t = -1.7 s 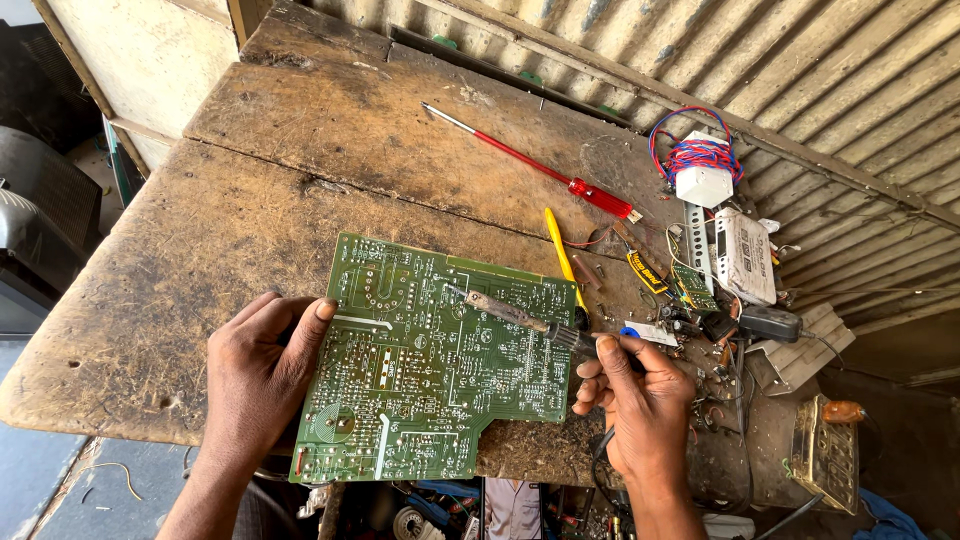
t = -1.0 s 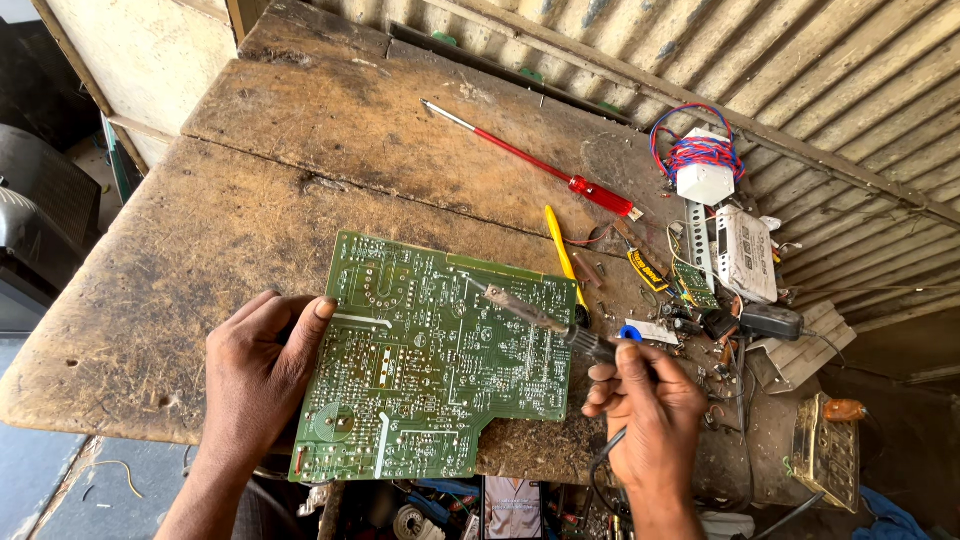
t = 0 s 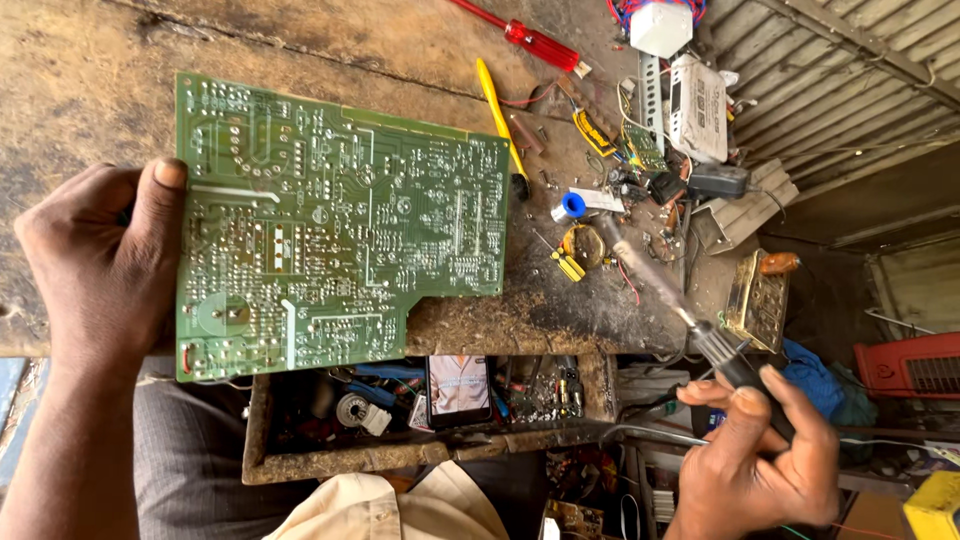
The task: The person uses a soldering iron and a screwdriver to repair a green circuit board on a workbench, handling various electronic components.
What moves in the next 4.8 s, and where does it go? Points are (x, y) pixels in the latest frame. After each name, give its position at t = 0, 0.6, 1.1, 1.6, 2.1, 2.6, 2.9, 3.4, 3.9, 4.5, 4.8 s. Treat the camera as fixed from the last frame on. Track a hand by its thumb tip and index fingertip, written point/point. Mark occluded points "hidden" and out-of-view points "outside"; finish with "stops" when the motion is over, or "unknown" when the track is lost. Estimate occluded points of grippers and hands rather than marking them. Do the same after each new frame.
soldering iron with black handle: (714, 348) (659, 312) (536, 214) (478, 203) (462, 208) (458, 214) (452, 215) (450, 222) (449, 223) (448, 225) (481, 224)
left hand: (175, 167)/(167, 201) (160, 174)/(157, 200) (187, 187)/(185, 187) (187, 196)/(187, 196) (192, 199)/(190, 197) (195, 204)/(190, 197) (195, 203)/(189, 197) (201, 214)/(194, 206) stops
right hand: (752, 384)/(766, 373) (703, 344)/(710, 324) (596, 236)/(600, 213) (530, 233)/(541, 200) (511, 245)/(526, 214) (503, 259)/(513, 231) (500, 263)/(506, 234) (494, 269)/(496, 247) (490, 273)/(495, 251) (489, 272)/(500, 253) (519, 268)/(535, 245)

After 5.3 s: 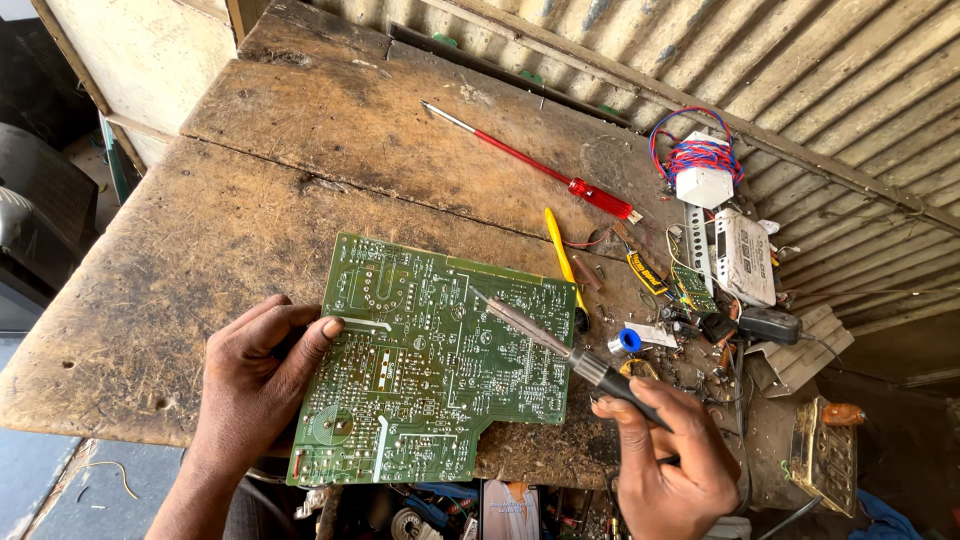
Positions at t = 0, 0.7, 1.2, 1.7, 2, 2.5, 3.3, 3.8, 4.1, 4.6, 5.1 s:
green and brown circuit board: (430, 360) (441, 359) (450, 349) (450, 357) (451, 362) stops
soldering iron with black handle: (588, 366) (691, 389) (895, 507) (843, 456) (804, 420) (782, 415) (782, 428) stops
small green capacitor: hidden hidden hidden hidden hidden hidden (471, 536) (560, 497) (667, 377) (642, 367) (657, 370)
left hand: (334, 327)/(327, 322) (334, 321)/(324, 312) (320, 296)/(318, 298) unknown
right hand: (622, 404)/(641, 380) (732, 426)/(747, 408) outside/(955, 537) (861, 469)/(871, 470) (803, 431)/(824, 439) (765, 438)/(800, 436) outside/(487, 519) (555, 503)/(570, 499) (668, 391)/(672, 378) (644, 367)/(650, 355) (664, 361)/(668, 348)

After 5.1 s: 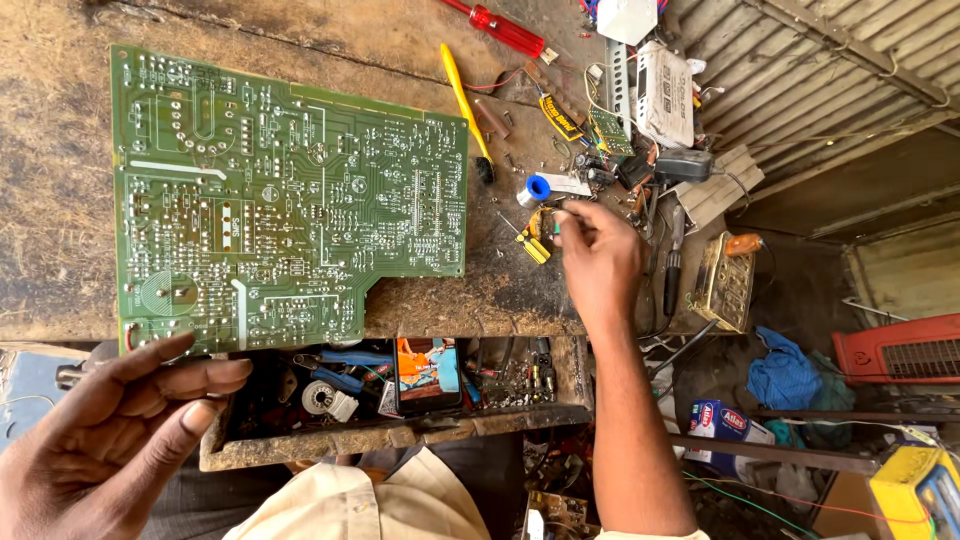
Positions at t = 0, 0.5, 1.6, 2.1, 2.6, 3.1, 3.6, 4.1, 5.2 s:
green and brown circuit board: (279, 204) (279, 204) (279, 204) (279, 204) (279, 204) (279, 204) (279, 204) (279, 204) (306, 203)
small green capacitor: (557, 226) (460, 364) (421, 397) (421, 403) (427, 387) (430, 384) (498, 306) (500, 291) (500, 198)
left hand: (189, 409)/(183, 345) (362, 407)/(372, 363) (409, 412)/(406, 375) (404, 421)/(401, 376) (396, 397)/(409, 371) (407, 416)/(414, 372) (358, 414)/(356, 380) (312, 385)/(308, 364) (179, 228)/(139, 189)
right hand: (563, 216)/(568, 203) (473, 374)/(466, 339) (433, 404)/(425, 369) (435, 408)/(424, 376) (441, 396)/(431, 366) (442, 392)/(432, 363) (499, 320)/(507, 294) (501, 298)/(506, 277) (498, 203)/(495, 188)

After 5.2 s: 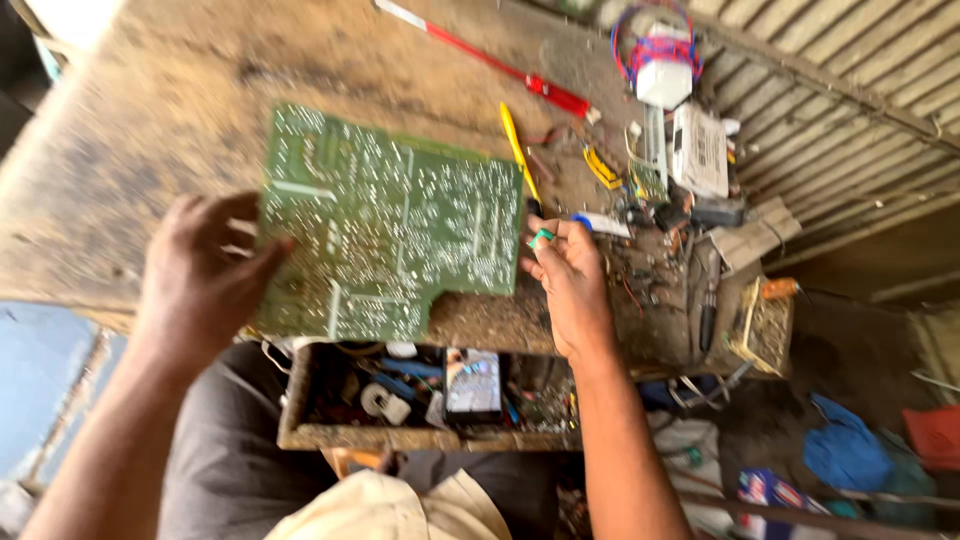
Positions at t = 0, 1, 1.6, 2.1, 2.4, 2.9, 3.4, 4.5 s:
green and brown circuit board: (382, 228) (360, 255) (355, 239) stops
small green capacitor: (543, 235) (529, 176) (435, 229) (428, 247) (425, 245) (422, 246) (419, 248) (429, 235)
left hand: (287, 241)/(263, 211) (328, 371)/(339, 338) (322, 353)/(284, 318) (170, 211)/(145, 200) (184, 214)/(160, 200) (192, 206)/(159, 199) (196, 209)/(162, 204) (183, 215)/(160, 206)
right hand: (541, 240)/(539, 227) (522, 172)/(523, 171) (443, 236)/(436, 220) (438, 255)/(436, 242) (436, 251)/(433, 238) (434, 253)/(428, 238) (431, 254)/(425, 240) (442, 243)/(433, 227)

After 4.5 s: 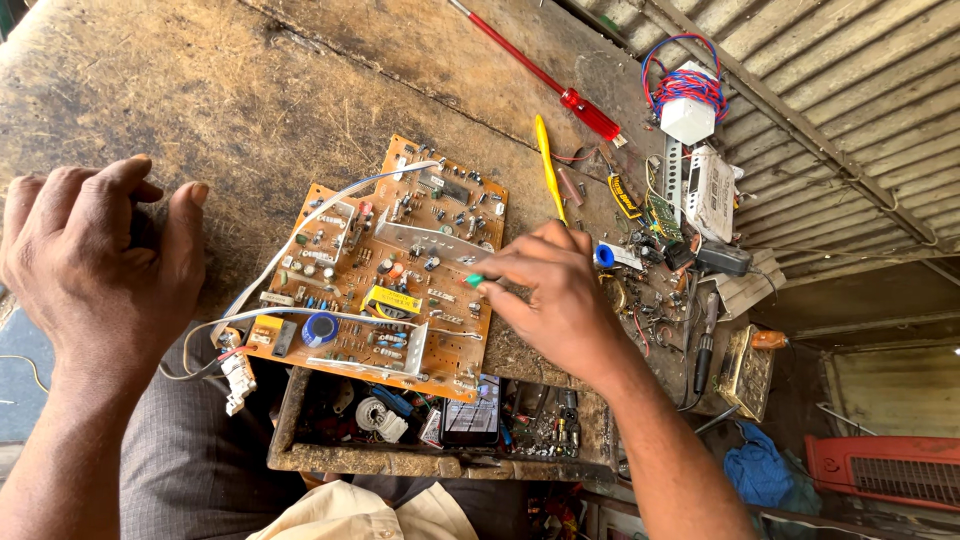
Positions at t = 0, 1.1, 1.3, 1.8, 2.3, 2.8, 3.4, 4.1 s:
green and brown circuit board: (390, 273) (390, 273) (390, 273) (390, 273) (390, 273) (390, 273) (390, 273) (401, 290)
small green capacitor: (474, 279) (485, 433) (484, 438) (477, 432) (554, 343) (549, 332) (546, 331) (568, 263)
left hand: (171, 216)/(143, 202) (464, 467)/(475, 417) (462, 471)/(476, 421) (451, 466)/(466, 424) (256, 347)/(239, 331) (176, 224)/(170, 228) (167, 231)/(159, 232) (388, 400)/(390, 363)
right hand: (488, 290)/(480, 271) (501, 433)/(489, 406) (499, 437)/(485, 412) (489, 439)/(478, 409) (557, 352)/(559, 329) (557, 341)/(559, 318) (552, 338)/(554, 319) (575, 267)/(567, 253)

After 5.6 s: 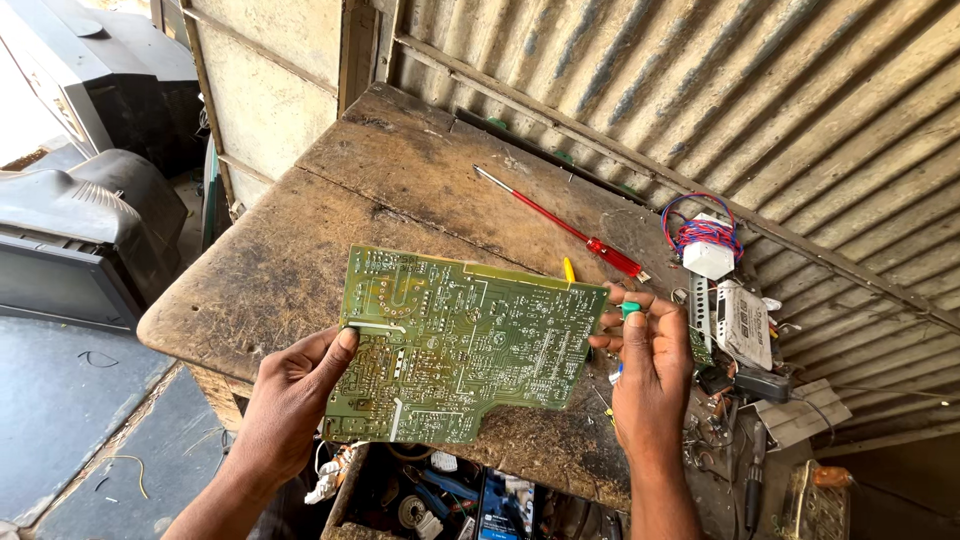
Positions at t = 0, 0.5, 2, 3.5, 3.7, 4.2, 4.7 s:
green and brown circuit board: (458, 348) (452, 347) (461, 390) (462, 379) stops
small green capacitor: (631, 309) (630, 304) (606, 318) (512, 389) (513, 390) hidden hidden
left hand: (347, 339)/(368, 340) (343, 343)/(359, 332) (427, 466)/(414, 405) stops
right hand: (633, 312)/(624, 301) (633, 308)/(624, 296) (611, 316)/(602, 309) (524, 393)/(518, 383) (523, 395)/(519, 386) (522, 402)/(516, 388) (518, 405)/(512, 389)

